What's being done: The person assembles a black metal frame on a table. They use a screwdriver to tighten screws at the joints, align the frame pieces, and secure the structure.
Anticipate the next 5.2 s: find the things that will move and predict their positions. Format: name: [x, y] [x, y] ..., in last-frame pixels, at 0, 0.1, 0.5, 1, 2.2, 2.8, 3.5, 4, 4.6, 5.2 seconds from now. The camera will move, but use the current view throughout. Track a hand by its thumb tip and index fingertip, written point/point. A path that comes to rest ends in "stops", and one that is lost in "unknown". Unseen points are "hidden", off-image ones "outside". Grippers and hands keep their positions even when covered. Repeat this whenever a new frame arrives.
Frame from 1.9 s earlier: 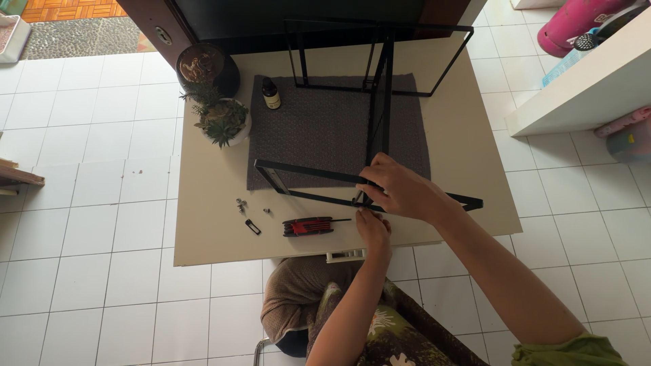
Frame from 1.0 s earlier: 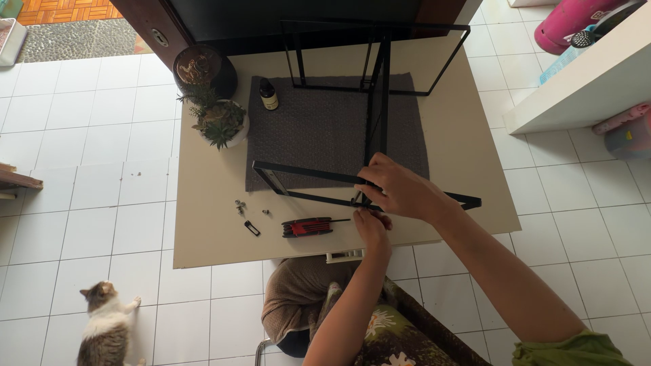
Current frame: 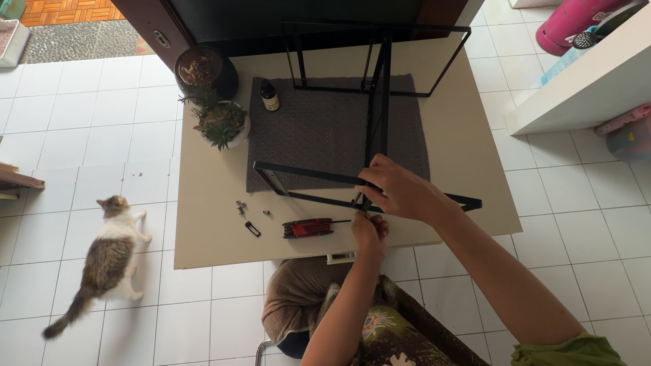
small black metal bracket: hidden hidden [360, 210] [360, 210] [363, 211] [361, 210] [357, 211] hidden hidden [245, 223]
small silver screw: [365, 211] [362, 212] [363, 216] [230, 231] [242, 212] [242, 212] [242, 212] [242, 212] [242, 212] hidden
left hand: [361, 213]/[369, 219] [358, 214]/[368, 221] [361, 217]/[368, 216] [238, 230]/[234, 226] [356, 211]/[359, 193] [352, 207]/[359, 199] [353, 201]/[356, 203] [354, 199]/[357, 197] [287, 221]/[289, 209] [238, 220]/[234, 213]

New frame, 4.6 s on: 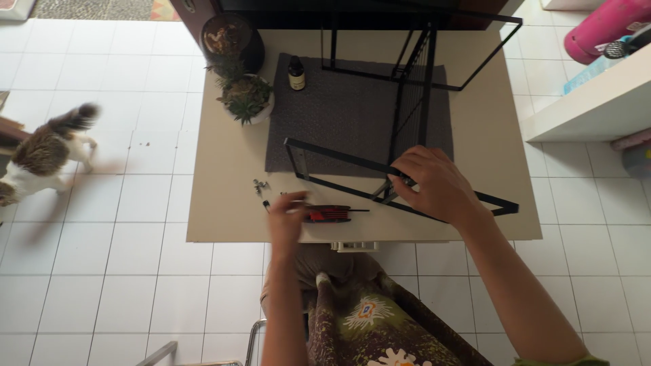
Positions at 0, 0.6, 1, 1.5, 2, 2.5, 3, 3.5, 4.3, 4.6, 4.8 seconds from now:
black folding metal side frame: [389, 181] [386, 184] [387, 183] [388, 185] [376, 186] [384, 209] [402, 293] [389, 325] [382, 326] [379, 322] [378, 319]
left hand: [302, 203]/[305, 191] [250, 197]/[246, 189] [329, 176]/[328, 140] [323, 162]/[340, 148] [280, 151]/[281, 122] [279, 180]/[283, 154] [377, 291]/[388, 275] [359, 286]/[366, 260] [332, 274]/[315, 238] [336, 280]/[325, 248] [336, 278]/[327, 245]
right hand: [391, 179]/[394, 173] [391, 180]/[395, 175] [391, 181]/[395, 176] [389, 191]/[396, 175] [399, 190]/[400, 175] [416, 211]/[409, 187] [407, 242]/[397, 237] [372, 300]/[357, 256] [366, 285]/[362, 273] [362, 281]/[350, 283] [360, 293]/[346, 283]

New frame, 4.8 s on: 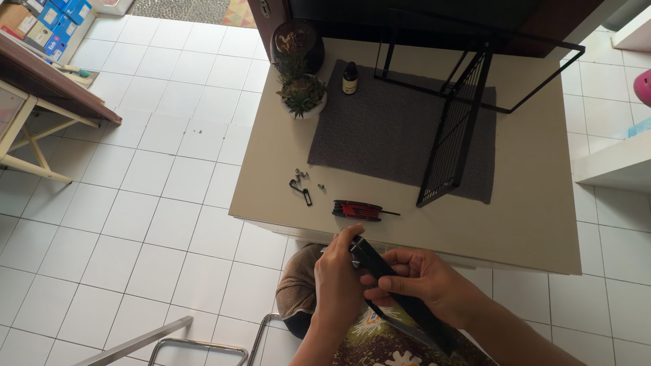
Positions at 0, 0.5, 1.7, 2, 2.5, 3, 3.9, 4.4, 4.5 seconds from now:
black folding metal side frame: [401, 295] [411, 303] [416, 232] [534, 217] [523, 185] [514, 166] [517, 151] stops
left hand: [363, 262]/[359, 228] [388, 276]/[383, 238] [342, 214]/[356, 214] [475, 221]/[453, 176] [484, 175]/[478, 153] [478, 160]/[470, 143] [527, 166]/[521, 158] [469, 163]/[461, 156] [466, 162]/[462, 157]
right hand: [384, 276]/[372, 268] [398, 285]/[385, 282] [511, 206]/[495, 221] [625, 202]/[601, 199] [572, 184]/[570, 185] [555, 159]/[557, 162] [545, 109]/[553, 94] [465, 44]/[467, 41] [467, 45]/[467, 41]

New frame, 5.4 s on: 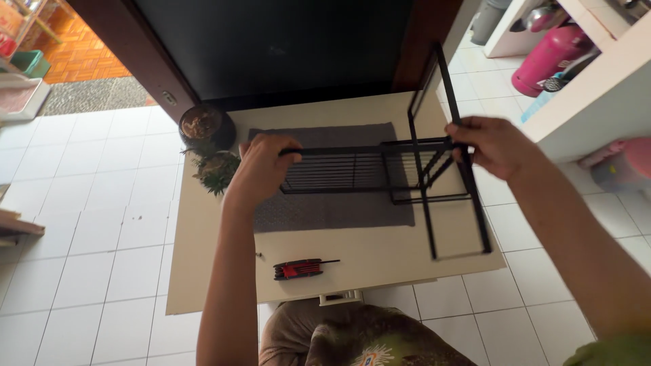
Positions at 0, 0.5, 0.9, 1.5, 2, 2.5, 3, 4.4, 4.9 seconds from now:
black metal rack with wire shelf: [374, 168] [359, 164] [344, 161] [345, 166] [343, 169] [333, 178] [331, 181] [333, 176] [334, 174]
red and black folding hex key set: [298, 269] [298, 269] [298, 269] [298, 269] [298, 269] [304, 268] [324, 276] [342, 278] [340, 279]
left hand: [298, 155]/[299, 149] [315, 98]/[322, 89] [330, 98]/[334, 94] [345, 112]/[351, 93] [338, 113]/[333, 95] [307, 279]/[299, 255] [334, 280]/[312, 266] [330, 264]/[348, 263] [349, 268]/[332, 261]
right hand: [454, 127]/[449, 130] [425, 199]/[423, 196] [368, 215]/[372, 213] [362, 213]/[357, 215] [378, 223]/[369, 215] [367, 235]/[360, 230] [348, 228]/[330, 205] stops

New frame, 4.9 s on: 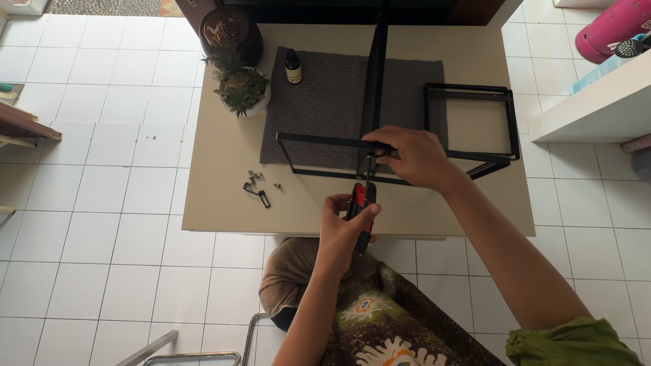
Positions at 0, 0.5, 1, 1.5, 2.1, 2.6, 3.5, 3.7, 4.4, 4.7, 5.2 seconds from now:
red and black folding hex key set: [361, 217] [369, 217] [363, 216] [364, 218] [371, 218] [339, 210] [326, 195] stops
left hand: [374, 206]/[354, 199] [350, 195]/[379, 198] [367, 199]/[367, 196] [349, 198]/[373, 198] [379, 199]/[383, 195] [348, 218]/[344, 197] [374, 162]/[365, 162] [376, 160]/[368, 167] [375, 157]/[371, 166] [371, 156]/[376, 171] [374, 157]/[373, 165]

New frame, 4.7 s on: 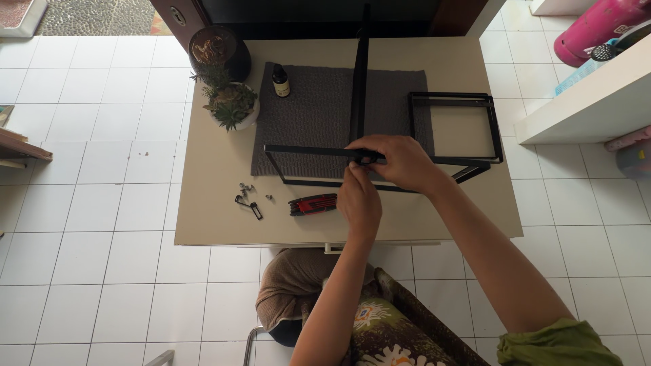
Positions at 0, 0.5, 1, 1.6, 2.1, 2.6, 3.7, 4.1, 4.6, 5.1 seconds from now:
red and black folding hex key set: [313, 204] [313, 204] [313, 204] [313, 204] [313, 204] [313, 204] [313, 204] [313, 204] [320, 203] [345, 221]
small silver screw: [355, 165] [356, 163] [356, 165] [354, 166] [354, 165] [352, 165] [263, 203] [240, 213] [244, 210] [244, 210]
left hand: [358, 165]/[364, 179] [361, 165]/[360, 173] [360, 166]/[361, 175] [356, 165]/[368, 173] [356, 165]/[372, 170] [356, 163]/[366, 170] [313, 186]/[312, 185] [242, 215]/[238, 211] [328, 212]/[321, 189] [356, 225]/[338, 219]

